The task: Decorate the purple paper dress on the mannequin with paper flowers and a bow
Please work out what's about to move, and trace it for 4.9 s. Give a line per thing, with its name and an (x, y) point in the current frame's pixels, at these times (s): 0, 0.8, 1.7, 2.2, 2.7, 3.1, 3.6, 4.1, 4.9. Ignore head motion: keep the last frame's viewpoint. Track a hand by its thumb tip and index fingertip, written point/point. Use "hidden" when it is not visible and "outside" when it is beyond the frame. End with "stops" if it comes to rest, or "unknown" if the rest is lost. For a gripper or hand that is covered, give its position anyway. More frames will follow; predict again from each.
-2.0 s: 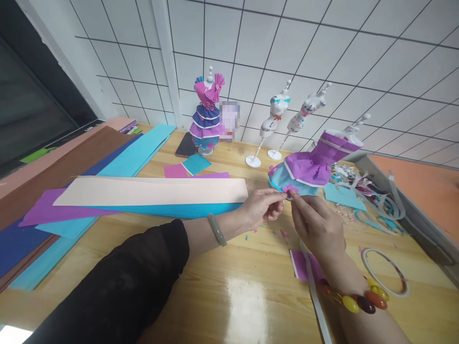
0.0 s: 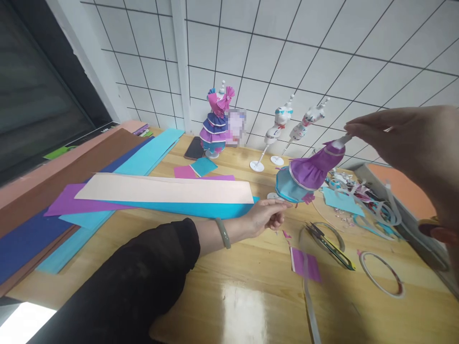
mannequin in purple and light blue paper dress: (310, 172) (306, 170) (316, 174) (317, 177) (317, 180) (315, 181) (319, 183) stops
left hand: (289, 207)/(292, 209) (279, 184)/(273, 197) (277, 186)/(266, 196) (279, 185)/(272, 196) (276, 192)/(268, 198) (274, 179)/(273, 193) (280, 198)/(267, 201) (281, 196)/(270, 199) (277, 191)/(281, 195)
right hand: (350, 128)/(352, 128) (356, 126)/(351, 124) (383, 133)/(374, 127) (382, 139)/(372, 133) (379, 141)/(372, 136) (379, 146)/(372, 138) (383, 150)/(379, 141) (384, 150)/(376, 143) (378, 155)/(372, 148)

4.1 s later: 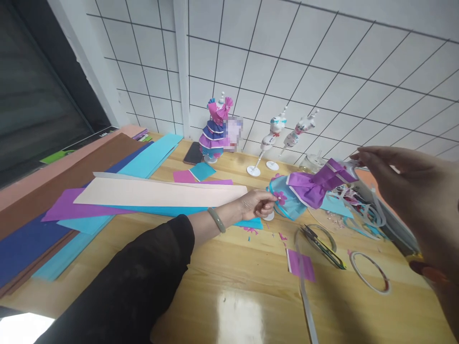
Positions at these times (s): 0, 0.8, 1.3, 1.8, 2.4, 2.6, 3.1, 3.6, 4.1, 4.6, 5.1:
left hand: (277, 199)/(267, 203) (273, 194)/(277, 198) (267, 192)/(272, 197) (278, 197)/(279, 203) (289, 204)/(290, 214) (290, 204)/(289, 214) (288, 205)/(288, 216) (289, 203)/(288, 215) (289, 206)/(285, 216) stops
right hand: (365, 158)/(359, 152) (360, 162)/(355, 156) (357, 155)/(353, 150) (370, 157)/(374, 142) (289, 212)/(284, 214) (289, 212)/(286, 216) (288, 212)/(285, 216) (287, 212)/(285, 219) (287, 210)/(283, 215) stops

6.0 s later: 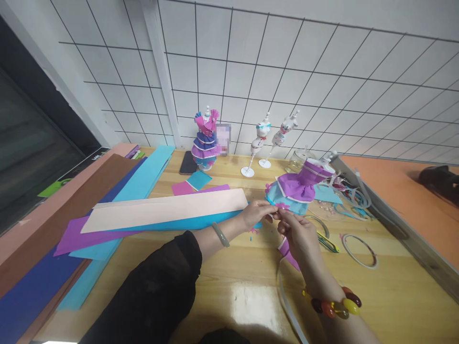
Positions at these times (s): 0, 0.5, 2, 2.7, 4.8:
mannequin in purple and light blue paper dress: (298, 186) (298, 186) (296, 187) (294, 187) (281, 167)
left hand: (281, 208)/(279, 217) (281, 207)/(279, 214) (285, 213)/(283, 215) (289, 225)/(286, 223) (249, 200)/(248, 205)
right hand: (280, 210)/(277, 215) (279, 212)/(278, 216) (276, 222)/(272, 222) (333, 162)/(334, 147) (337, 152)/(336, 140)

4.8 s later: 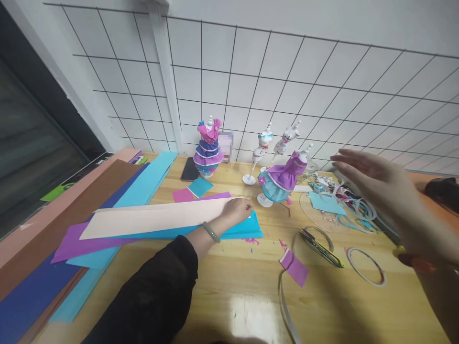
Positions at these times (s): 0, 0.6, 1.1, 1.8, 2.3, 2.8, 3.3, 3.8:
small purple paper square: (294, 268) (295, 267) (334, 287) (317, 279) (317, 275) (316, 275) (317, 274) (314, 272)
long pale peach paper sheet: (161, 218) (161, 218) (161, 218) (161, 218) (175, 217) (175, 218) (170, 219) (161, 222)
left hand: (251, 209)/(250, 214) (256, 212)/(254, 210) (255, 214)/(254, 210) (234, 211)/(234, 201) (222, 213)/(218, 207) (219, 211)/(217, 195) (217, 211)/(207, 212) (225, 202)/(225, 191)
right hand: (340, 165)/(338, 152) (306, 269)/(302, 261) (339, 285)/(329, 276) (324, 282)/(321, 283) (319, 274)/(319, 281) (319, 273)/(317, 278) (318, 273)/(316, 276) (316, 271)/(315, 276)

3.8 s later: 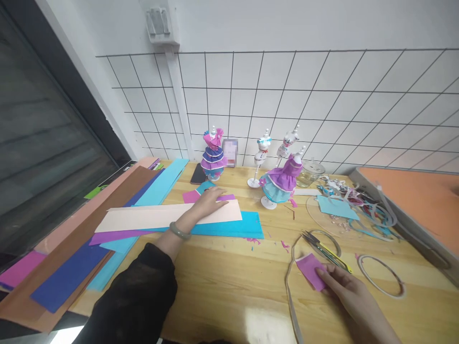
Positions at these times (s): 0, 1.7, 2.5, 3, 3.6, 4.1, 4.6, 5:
mannequin in purple and light blue paper dress: (283, 179) (283, 179) (285, 180) (274, 190) (261, 203) (258, 199) (279, 185) (284, 181)
small purple paper square: (312, 271) (265, 270) stops
left hand: (227, 202)/(228, 192) (256, 207)/(257, 210) (254, 202)/(254, 205) (259, 189)/(255, 174) (263, 194)/(257, 170) (263, 194)/(254, 161) (256, 186)/(251, 166) (254, 186)/(253, 170)
right hand: (317, 272)/(317, 278) (320, 160)/(323, 149) (302, 147)/(299, 148) (287, 155)/(279, 156) (260, 172)/(246, 165) (264, 165)/(253, 163) (295, 153)/(286, 151) (298, 152)/(292, 149)

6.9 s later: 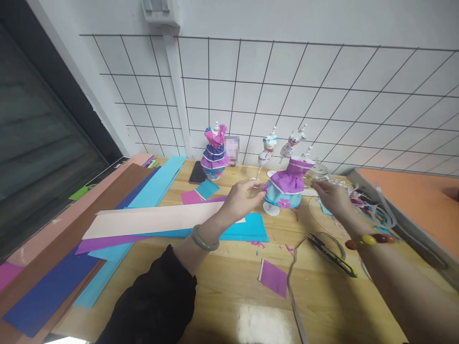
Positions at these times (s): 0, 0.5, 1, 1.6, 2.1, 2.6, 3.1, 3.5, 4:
small peach paper with blue edge: (310, 192) (329, 187) (347, 182) (302, 242) (292, 244) (301, 243) (310, 259) (308, 265) (305, 262)
left hand: (266, 193)/(267, 184) (262, 190)/(265, 184) (272, 195)/(274, 191) (298, 236)/(289, 219) (289, 235)/(293, 247) (287, 224)/(285, 232) (291, 230)/(285, 238) (296, 238)/(289, 238) (290, 231)/(285, 237)
right hand: (316, 188)/(309, 186) (301, 199)/(300, 200) (356, 185)/(345, 189) (300, 239)/(295, 244) (289, 242)/(288, 252) (300, 244)/(297, 250) (309, 239)/(296, 238) (301, 238)/(297, 239) (302, 236)/(296, 238)

